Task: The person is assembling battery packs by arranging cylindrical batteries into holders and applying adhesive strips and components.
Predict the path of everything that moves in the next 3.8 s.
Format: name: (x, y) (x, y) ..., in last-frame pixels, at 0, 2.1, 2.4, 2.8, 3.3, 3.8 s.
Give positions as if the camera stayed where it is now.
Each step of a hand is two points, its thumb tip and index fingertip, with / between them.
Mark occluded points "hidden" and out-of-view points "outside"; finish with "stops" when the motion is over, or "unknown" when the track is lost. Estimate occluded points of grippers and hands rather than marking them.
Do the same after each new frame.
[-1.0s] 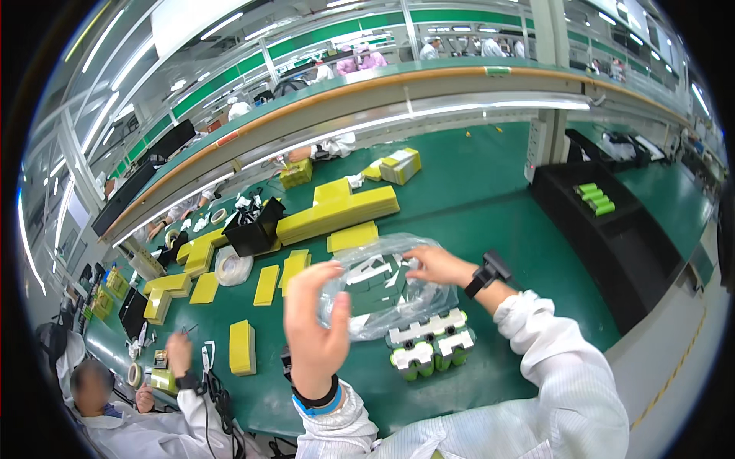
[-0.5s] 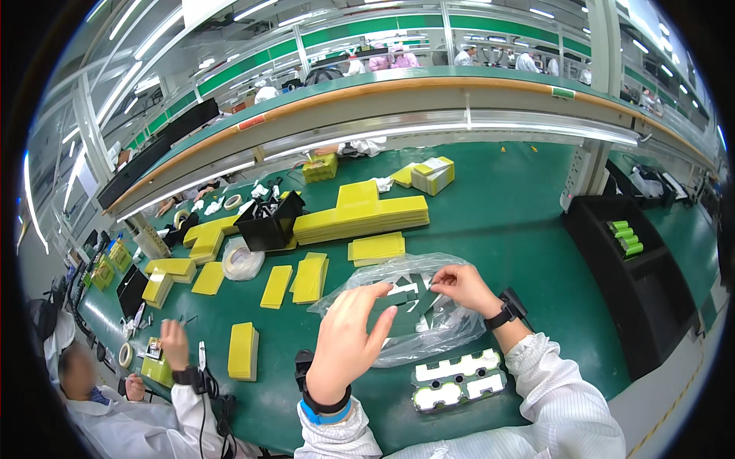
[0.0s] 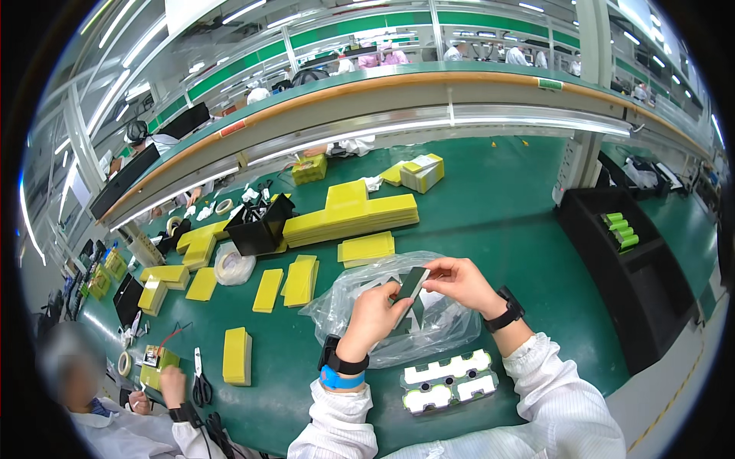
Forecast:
green cylindrical-cell battery pack: (448, 383) (448, 383) (448, 383) (448, 383) (462, 376) (451, 370)
long dark green adhesive strip: (410, 287) (460, 349) (522, 322) (532, 294) (545, 280) (542, 294)
short green strip with white backing: (419, 287) (465, 383) outside (528, 335) (504, 366) (504, 366)
left hand: (410, 303)/(399, 295) (437, 349)/(444, 343) (438, 363)/(436, 360) (448, 386)/(446, 359) (440, 398)/(454, 342) (426, 381)/(450, 331)
right hand: (424, 281)/(420, 275) (467, 353)/(456, 348) (557, 308)/(559, 303) (545, 279)/(545, 278) (561, 256)/(556, 247) (554, 277)/(556, 272)

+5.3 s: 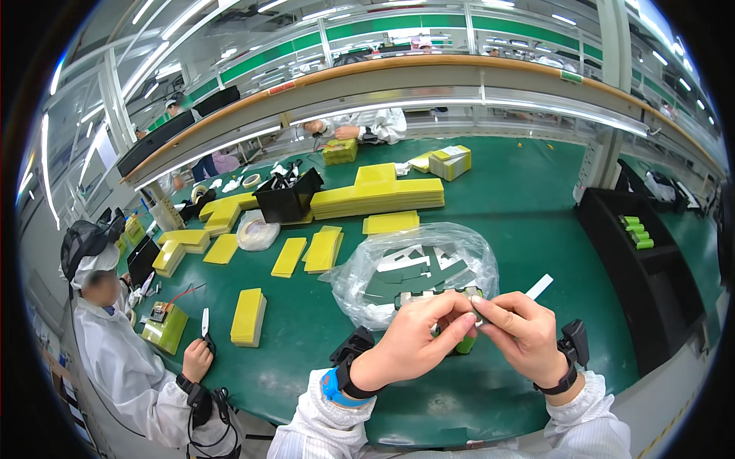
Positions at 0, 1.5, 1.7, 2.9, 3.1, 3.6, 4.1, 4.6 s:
long dark green adhesive strip: (475, 314) (473, 318) (473, 319) (472, 317) (468, 317) (477, 356) (479, 341) (500, 337)
long white backing paper: hidden hidden hidden hidden hidden hidden (474, 343) (450, 332)
left hand: (469, 319)/(470, 318) (466, 316)/(468, 318) (466, 316)/(468, 320) (467, 319)/(474, 322) (462, 319)/(468, 322) (468, 338)/(467, 345) (470, 337)/(465, 347) (421, 307)/(423, 313)
right hand: (480, 328)/(474, 300) (482, 328)/(473, 304) (481, 328)/(473, 304) (487, 327)/(475, 303) (482, 333)/(473, 302) (483, 339)/(477, 319) (487, 343)/(484, 328) (532, 326)/(537, 320)

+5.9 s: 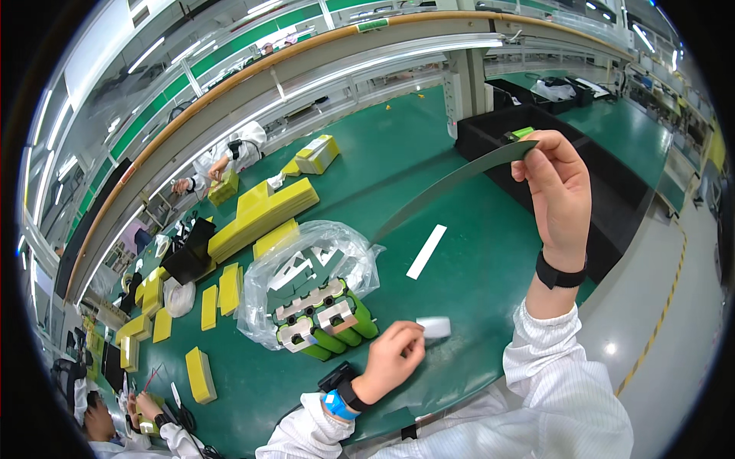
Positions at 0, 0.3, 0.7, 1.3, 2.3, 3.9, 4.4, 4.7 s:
long dark green adhesive strip: (450, 180) (385, 274) (342, 351) (343, 339) (336, 329) stops
long white backing paper: (433, 328) (407, 292) stops
left hand: (421, 339)/(420, 336) (408, 333)/(409, 322) (282, 372)/(299, 365) (310, 361)/(301, 353) (294, 349)/(293, 347) stops
right hand: (535, 152)/(527, 140) (460, 216)/(458, 206) (391, 319)/(389, 317) (387, 319)/(386, 319) (382, 307)/(381, 306) stops

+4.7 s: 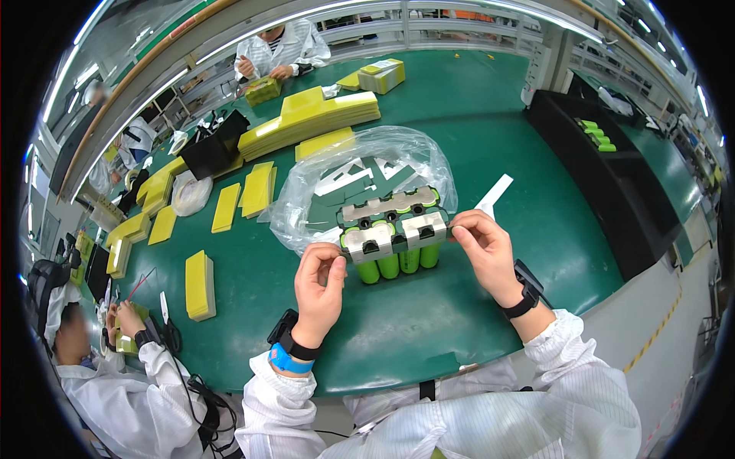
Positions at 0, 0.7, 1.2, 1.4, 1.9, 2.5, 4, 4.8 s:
green cylindrical-cell battery pack: (394, 233) (394, 233) (392, 234) (393, 234) (394, 235) (394, 237) (395, 255) (363, 282)
long dark green adhesive strip: (399, 247) (396, 247) (396, 250) (397, 250) (401, 255) (399, 259) (386, 290) (388, 254)
left hand: (339, 258)/(339, 260) (341, 257)/(336, 254) (333, 247)/(339, 221) (336, 248)/(339, 221) (343, 256)/(340, 230) (342, 258)/(339, 232) (358, 258)/(338, 222) (372, 275)/(374, 250)
right hand: (456, 231)/(453, 230) (447, 232)/(449, 221) (448, 218)/(429, 196) (448, 219)/(430, 195) (449, 227)/(433, 201) (449, 232)/(432, 209) (415, 310)/(433, 246) (380, 362)/(347, 334)

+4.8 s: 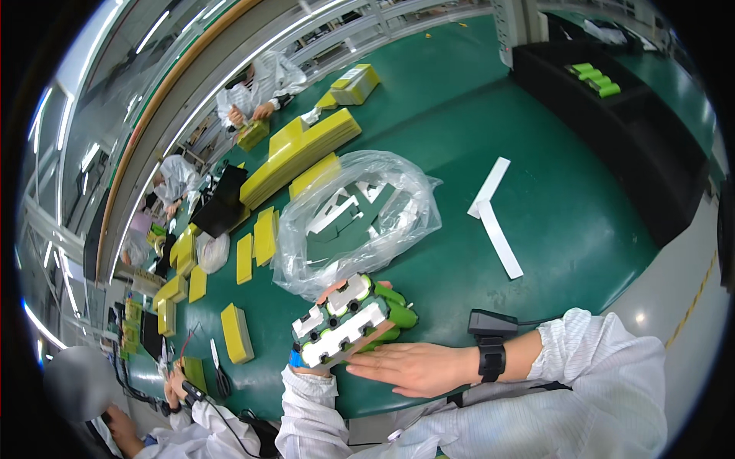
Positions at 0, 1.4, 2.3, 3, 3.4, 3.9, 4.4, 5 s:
green cylindrical-cell battery pack: (350, 322) (363, 288) (361, 274) stops
long dark green adhesive strip: (374, 288) (397, 256) (389, 243) stops
short green strip with white backing: (489, 187) (489, 187) (489, 187) (489, 187) (489, 187) (495, 201) (472, 185) (418, 300)
long white backing paper: (498, 239) (498, 239) (500, 245) (466, 290) (495, 200) (479, 212) stops
left hand: (369, 307)/(371, 279) (341, 328)/(335, 302) (350, 318)/(308, 299) (438, 322)/(434, 305) (442, 325)/(440, 309) (446, 323)/(445, 308) (447, 321)/(447, 304) (419, 306)/(426, 305)
right hand: (394, 384)/(352, 366) (418, 291)/(402, 249) (482, 219)/(487, 207) (460, 254)/(465, 247) (509, 187)/(500, 161) (494, 206)/(477, 193) (474, 216)/(472, 213) (446, 309)/(420, 297)

